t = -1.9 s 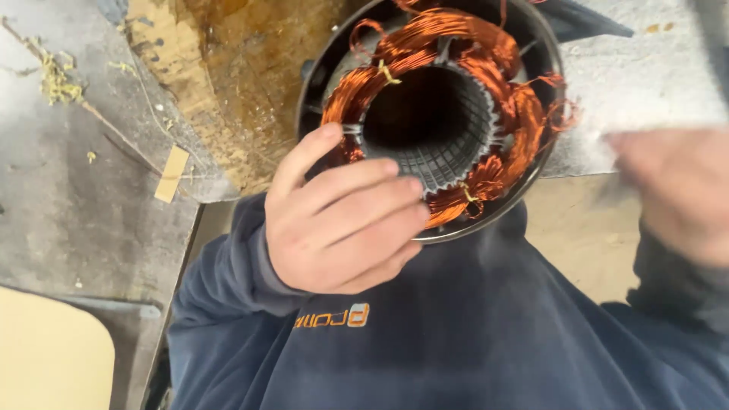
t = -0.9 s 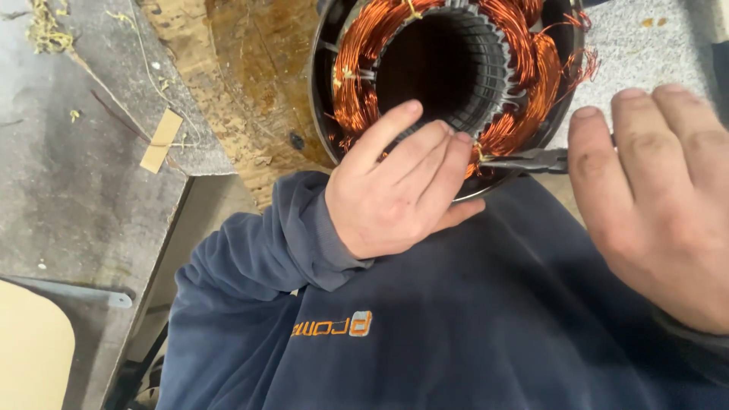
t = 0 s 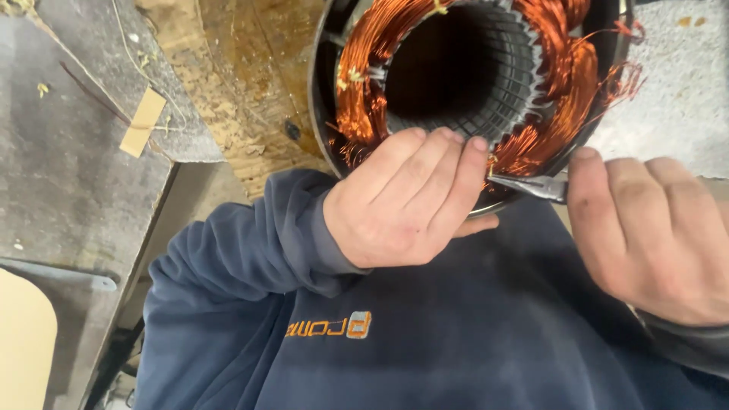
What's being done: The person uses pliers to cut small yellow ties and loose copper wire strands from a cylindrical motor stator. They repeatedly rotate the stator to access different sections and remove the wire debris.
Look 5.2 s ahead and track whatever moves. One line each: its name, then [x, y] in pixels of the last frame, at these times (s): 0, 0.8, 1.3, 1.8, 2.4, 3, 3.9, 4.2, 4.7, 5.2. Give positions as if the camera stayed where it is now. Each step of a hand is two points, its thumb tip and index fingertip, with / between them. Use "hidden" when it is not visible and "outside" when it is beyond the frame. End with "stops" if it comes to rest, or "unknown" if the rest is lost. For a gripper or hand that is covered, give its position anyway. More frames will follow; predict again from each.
motor stator with copper windings: [465, 68] [448, 66] [463, 77] [475, 69] [475, 69] [438, 60] [446, 57] [437, 53] [441, 61] [439, 63]
metal pliers: [549, 188] [549, 185] [545, 203] [538, 254] [617, 198] [574, 165] [575, 175] [565, 170] [556, 166] [543, 167]
small yellow tie: [490, 175] [488, 179] [490, 206] [491, 273] hidden hidden hidden hidden hidden hidden
left hand: [495, 202]/[473, 135] [486, 196]/[497, 143] [498, 201]/[510, 145] [502, 289]/[474, 220] [161, 156]/[158, 151] [426, 207]/[428, 131] [426, 140]/[434, 116] [426, 146]/[434, 113] [424, 156]/[444, 114] [424, 163]/[449, 121]
right hand: [586, 179]/[592, 143] [559, 179]/[585, 160] [541, 207]/[555, 182] [535, 257]/[535, 229] [635, 218]/[604, 181] [620, 180]/[608, 153] [612, 185]/[612, 165] [571, 198]/[584, 158] [550, 186]/[568, 176] [539, 184]/[553, 167]

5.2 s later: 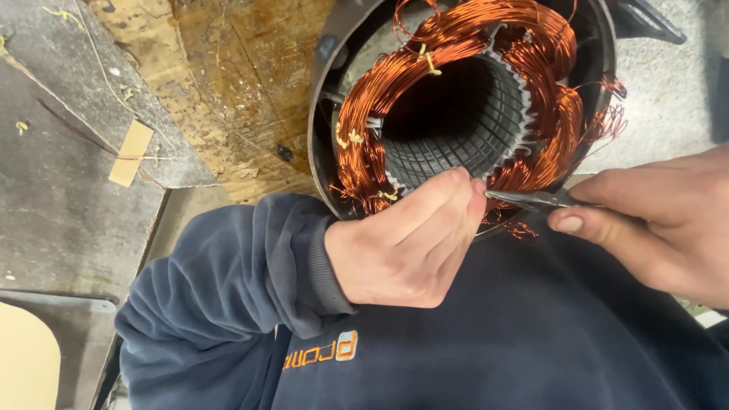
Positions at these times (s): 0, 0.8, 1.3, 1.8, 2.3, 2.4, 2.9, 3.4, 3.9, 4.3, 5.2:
motor stator with copper windings: [453, 116] [453, 140] [453, 152] [443, 183] [443, 183] [443, 183] [443, 183] [443, 183] [443, 183] [455, 81] [460, 72]
metal pliers: [551, 200] [569, 207] [581, 221] [567, 213] [575, 217] [571, 207] [690, 170] [403, 164] [668, 152] [589, 159] [576, 165]
small yellow tie: hidden [512, 189] [590, 215] [540, 210] [591, 211] [600, 197] [704, 174] hidden hidden hidden hidden
left hand: [441, 217]/[468, 178] [440, 229]/[467, 198] [461, 250]/[485, 201] [453, 221]/[451, 204] [457, 230]/[457, 219] [451, 259]/[447, 264] [33, 217]/[5, 191] [266, 231]/[284, 184] [314, 237]/[313, 147] [463, 227]/[456, 139] [449, 177]/[473, 146]
right hand: [549, 219]/[561, 199] [574, 227]/[562, 218] [582, 228]/[573, 211] [551, 224]/[545, 205] [552, 220]/[558, 198] [557, 214]/[563, 195] [694, 152]/[680, 150] [456, 139]/[379, 114] [708, 150]/[682, 134] [674, 162]/[629, 141] [683, 147]/[627, 133]

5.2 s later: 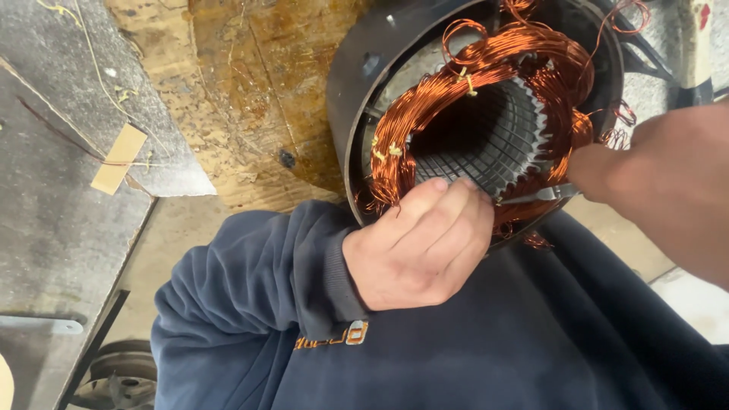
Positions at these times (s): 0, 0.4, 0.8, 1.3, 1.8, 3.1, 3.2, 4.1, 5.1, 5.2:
motor stator with copper windings: [474, 125] [474, 131] [476, 127] [472, 126] [470, 123] [474, 110] [478, 108] [466, 110] [506, 159] [524, 160]
metal pliers: [554, 194] [546, 201] [544, 210] [550, 209] [567, 207] [556, 213] [556, 212] [547, 208] [566, 231] [564, 229]
small yellow tie: hidden hidden hidden hidden [495, 200] [495, 200] [495, 200] hidden [507, 247] [516, 248]
left hand: [456, 215]/[480, 191] [460, 223]/[474, 197] [459, 220]/[468, 196] [457, 220]/[471, 197] [452, 212]/[466, 193] [452, 205]/[470, 186] [452, 204]/[470, 187] [452, 221]/[469, 191] [479, 242]/[490, 209] [489, 264]/[500, 215]
right hand: [644, 188]/[599, 169] [611, 185]/[588, 173] [620, 205]/[594, 187] [563, 227]/[572, 201] [596, 233]/[590, 204] [592, 227]/[592, 201] [588, 225]/[589, 196] [562, 223]/[578, 201] [578, 259]/[569, 223] [568, 252]/[559, 221]

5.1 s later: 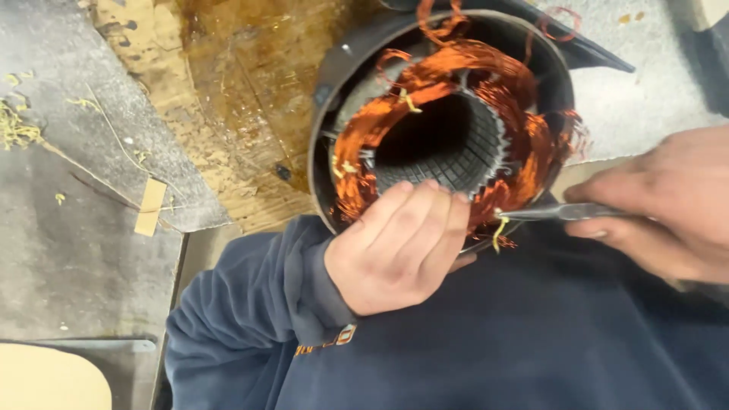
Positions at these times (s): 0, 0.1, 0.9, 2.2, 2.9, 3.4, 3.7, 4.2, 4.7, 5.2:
motor stator with copper windings: [440, 139] [460, 139] [502, 309] [502, 309] [502, 309] [502, 309] [502, 309] [502, 309] [477, 397] [386, 306]
metal pliers: [569, 212] [564, 209] [571, 253] hidden hidden hidden hidden [571, 173] [593, 193] [553, 222]
small yellow tie: [499, 231] [505, 230] [575, 299] hidden hidden hidden hidden hidden hidden hidden
tan cardboard strip: [149, 207] [149, 207] [149, 207] [149, 207] [79, 256] outside stops
clump of yellow tie scraps: [14, 125] [14, 125] [14, 125] [14, 125] [14, 125] outside outside stops
left hand: [459, 226]/[459, 191] [475, 246]/[471, 197] [490, 315]/[492, 251] [312, 276]/[269, 201] [233, 229]/[166, 166] [175, 224]/[98, 118] [191, 212]/[152, 48] [326, 276]/[317, 129] [192, 275]/[228, 86] [213, 279]/[305, 124]
right hand: [584, 238]/[572, 204] [570, 232]/[559, 202] [564, 255]/[552, 225] [574, 128]/[590, 113] [570, 105]/[574, 98] [558, 118]/[553, 113] [549, 142]/[545, 138] [568, 188]/[560, 178] [571, 204]/[577, 181] [520, 217]/[528, 188]

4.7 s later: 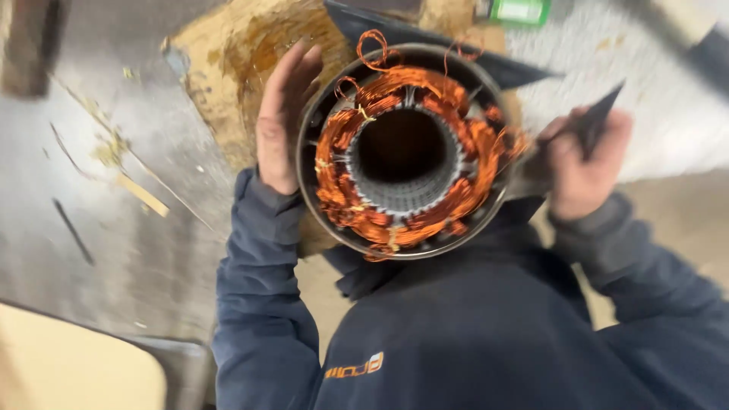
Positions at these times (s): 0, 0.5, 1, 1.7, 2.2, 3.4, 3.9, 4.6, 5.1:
motor stator with copper windings: [403, 154] [382, 168] [396, 131] [364, 115] [371, 118] [365, 115] [367, 115] [370, 109] [370, 109]
metal pliers: [590, 123] [541, 139] outside [478, 168] [474, 166] [467, 169] [451, 215] [410, 251] [492, 205]
small yellow tie: [393, 239] [393, 239] [393, 239] [393, 239] [393, 239] hidden [416, 230] [360, 261] [179, 145]
left hand: [262, 127]/[294, 52] [275, 154]/[339, 81] [296, 176]/[311, 111] [410, 187]/[398, 163] [410, 184]/[407, 168] [395, 176]/[397, 171] [401, 181]/[398, 176] [390, 269]/[384, 254] [198, 205]/[195, 198]
right hand: [569, 134]/[577, 118] [512, 142]/[513, 114] [501, 3]/[485, 1] [496, 163]/[478, 152] [517, 154]/[482, 142] [459, 180]/[470, 155] [445, 231]/[444, 210] [408, 254]/[394, 243] [511, 193]/[476, 181]

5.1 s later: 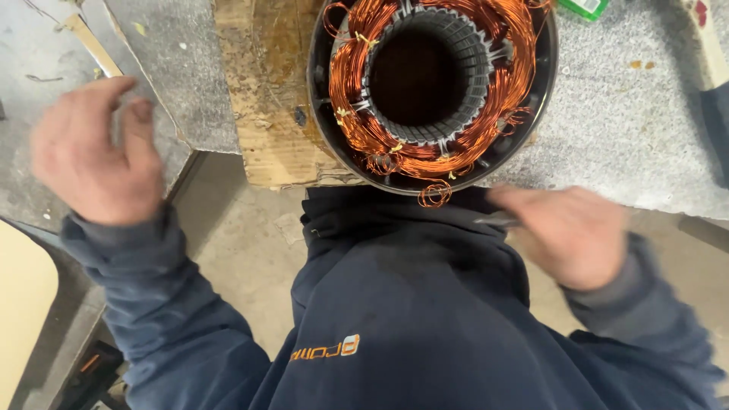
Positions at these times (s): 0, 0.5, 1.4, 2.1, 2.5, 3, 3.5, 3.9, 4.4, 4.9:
motor stator with copper windings: [428, 73] [440, 66] [430, 63] [431, 61] [433, 59] [437, 61] [437, 61] [437, 61] [448, 56] [450, 61]
metal pliers: [503, 220] [521, 166] [512, 172] [512, 169] [520, 190] [474, 246] [492, 217] [517, 158] [513, 161] [507, 163]
small yellow tie: [452, 174] [452, 174] [452, 174] [474, 184] [485, 189] hidden hidden hidden hidden hidden
left hand: [131, 115]/[129, 102] [419, 163]/[443, 144] [415, 157]/[438, 145] [425, 159]/[440, 149] [428, 162]/[442, 153] [435, 247]/[466, 243] [190, 137]/[224, 107] [326, 115]/[341, 97] [432, 154]/[454, 132] [432, 150]/[455, 132]
right hand: [526, 213]/[499, 190] [562, 148]/[563, 126] [560, 166]/[564, 142] [550, 154]/[539, 142] [517, 191]/[524, 175] [467, 246]/[470, 229] [517, 210]/[496, 189] [559, 151]/[558, 120] [564, 147]/[566, 121] [559, 150]/[573, 148]

